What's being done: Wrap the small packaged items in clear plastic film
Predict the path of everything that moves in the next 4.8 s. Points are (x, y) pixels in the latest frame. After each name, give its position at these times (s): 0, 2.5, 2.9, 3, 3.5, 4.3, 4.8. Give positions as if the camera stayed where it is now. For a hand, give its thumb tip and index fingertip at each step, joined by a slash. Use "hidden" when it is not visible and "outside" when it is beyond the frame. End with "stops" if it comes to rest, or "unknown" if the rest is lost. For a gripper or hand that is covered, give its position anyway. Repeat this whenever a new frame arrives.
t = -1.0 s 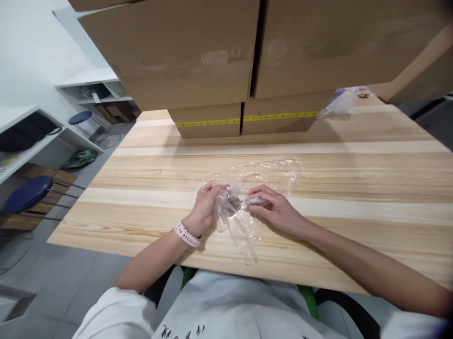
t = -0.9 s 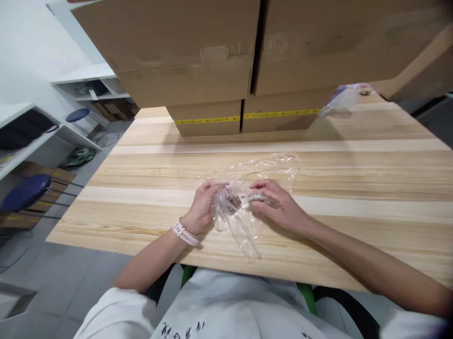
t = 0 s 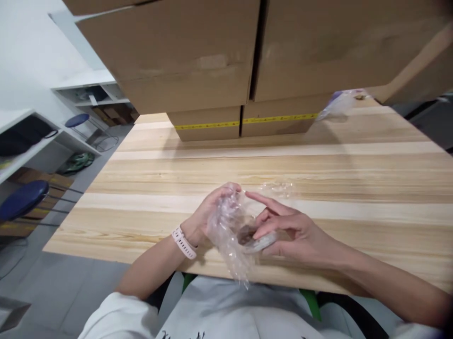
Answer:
small dark packet in crumpled clear film: (242, 234) (331, 116) stops
silver foil pouch with green label: hidden (176, 123) (181, 174) (202, 188) (234, 202) (232, 201) (235, 204)
clear plastic film sheet: hidden (175, 123) (180, 174) (201, 188) (234, 202) stops
left hand: (236, 188)/(234, 189) (182, 129)/(173, 122) (177, 187)/(177, 167) (197, 206)/(197, 179) (224, 192)/(224, 193) (212, 184)/(211, 186) (205, 175)/(202, 179)

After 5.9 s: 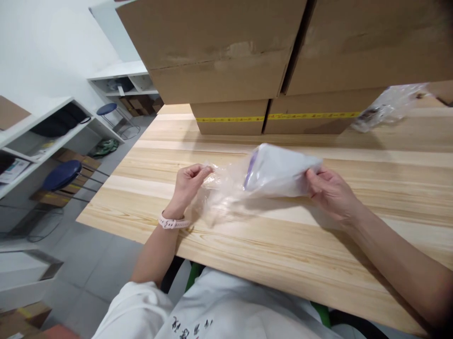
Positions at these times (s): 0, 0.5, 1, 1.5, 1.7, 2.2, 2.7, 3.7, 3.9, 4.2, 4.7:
silver foil pouch with green label: (282, 172) (357, 108) (250, 215) (258, 218) (262, 219) (251, 218) (254, 220) (245, 224) (245, 224) (244, 224) (235, 221)
purple sachet: (251, 169) (279, 178) stops
clear plastic film sheet: (239, 186) (264, 133) (222, 188) (250, 204) (246, 201) (228, 225) (239, 224) (238, 219) (241, 213) (241, 214) (245, 221)
left hand: (214, 168)/(210, 176) (188, 163)/(184, 156) (176, 157)/(171, 151) (240, 207)/(239, 211) (246, 212)/(244, 220) (176, 273)/(169, 290) (210, 202)/(210, 207) (261, 276)/(267, 232) (260, 278)/(268, 236) (258, 278)/(268, 235) (229, 278)/(230, 231)
right hand: (305, 170)/(298, 169) (371, 147)/(387, 134) (278, 223)/(265, 227) (317, 209)/(307, 207) (276, 213)/(262, 213) (270, 252)/(248, 215) (295, 255)/(282, 261) (270, 221)/(267, 200) (303, 195)/(303, 197) (309, 218)/(301, 206) (257, 234)/(246, 222)

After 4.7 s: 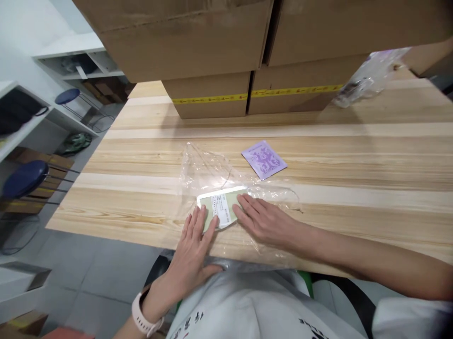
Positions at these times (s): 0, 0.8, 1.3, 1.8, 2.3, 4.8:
silver foil pouch with green label: (223, 207) (263, 157) (263, 157) (283, 173) (288, 168) (381, 76)
purple sachet: (264, 160) (264, 160) (264, 160) (269, 180) (278, 183) hidden
clear plastic film sheet: (226, 198) (226, 198) (226, 198) (226, 198) (251, 209) (349, 101)
left hand: (221, 262)/(218, 219) (225, 265)/(221, 222) (213, 246)/(219, 221) (213, 239)/(221, 218) (216, 240)/(226, 220) (247, 209)/(258, 194)
right hand: (245, 217)/(234, 207) (274, 143)/(281, 150) (260, 163)/(262, 155) (294, 170)/(282, 168) (297, 170)/(287, 165) (352, 80)/(383, 74)

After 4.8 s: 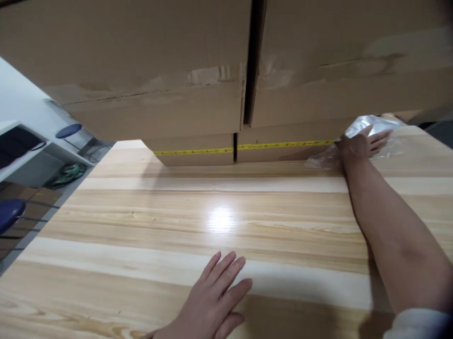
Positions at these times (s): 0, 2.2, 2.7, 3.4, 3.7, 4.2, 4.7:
silver foil pouch with green label: (369, 127) hidden hidden hidden hidden (353, 136) (353, 136)
clear plastic film sheet: (343, 153) (349, 145) stops
clear plastic film sheet: hidden hidden (136, 162) (155, 153) (132, 198) (215, 277) (256, 275)
small clear snack packet: hidden hidden hidden hidden (142, 193) (219, 257) (253, 254)
left hand: (236, 307)/(250, 284) (244, 318)/(258, 291) (151, 205)/(155, 197) (160, 160)/(161, 150) (132, 216)/(141, 199) (210, 257)/(218, 235) (244, 290)/(250, 248)
right hand: (341, 130)/(371, 125) (350, 116)/(349, 115) unknown

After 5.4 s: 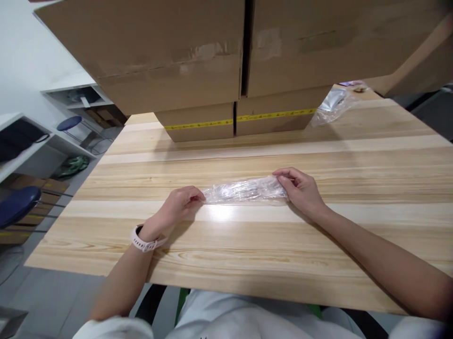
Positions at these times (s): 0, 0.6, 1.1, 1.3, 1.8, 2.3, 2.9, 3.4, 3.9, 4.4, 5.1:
clear plastic film sheet: (244, 191) (228, 191) (226, 192) (232, 192) (245, 211) (245, 205) (236, 211) (232, 205) (238, 202) (238, 193) (245, 190)
small clear snack packet: (244, 191) (230, 192) (229, 193) (232, 192) (245, 212) (243, 213) (229, 227) (223, 216) (223, 212) (213, 199) (215, 207)
left hand: (201, 199)/(204, 202) (205, 191)/(204, 192) (206, 190)/(205, 179) (218, 197)/(222, 185) (248, 226)/(253, 202) (250, 230)/(247, 210) (238, 237)/(240, 230) (237, 233)/(236, 228) (237, 228)/(245, 225) (224, 228)/(230, 226) (230, 215)/(222, 213)
right hand: (279, 176)/(273, 174) (254, 188)/(245, 183) (252, 191)/(249, 179) (254, 189)/(252, 187) (247, 199)/(251, 204) (262, 183)/(253, 179) (246, 205)/(237, 189) (262, 184)/(254, 172) (251, 194)/(241, 180) (275, 177)/(270, 164) (242, 211)/(233, 193)

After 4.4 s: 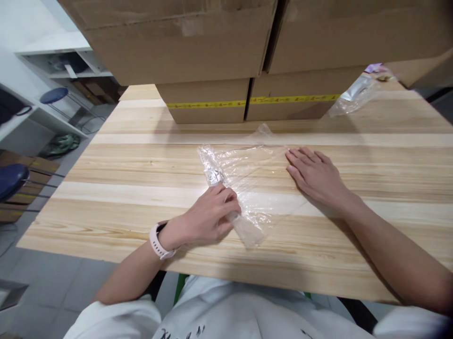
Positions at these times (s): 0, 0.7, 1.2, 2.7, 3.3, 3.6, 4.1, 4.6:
clear plastic film sheet: (249, 184) (258, 181) (252, 187) (281, 193) (279, 190) (281, 187) (271, 186) (273, 189)
small clear snack packet: (221, 188) (223, 197) (208, 205) (224, 199) (218, 204) (217, 205) (220, 205) (221, 203)
left hand: (232, 219)/(239, 217) (239, 206)/(230, 203) (214, 199)/(199, 199) (222, 212)/(235, 198) (228, 226)/(225, 170) (215, 209)/(224, 189) (182, 197)/(183, 205) (222, 232)/(214, 169)
right hand: (288, 168)/(281, 154) (250, 202)/(240, 182) (250, 201)/(241, 182) (305, 224)/(298, 198) (221, 219)/(214, 189) (220, 225)/(216, 193) (220, 223)/(213, 199) (221, 221)/(215, 197)

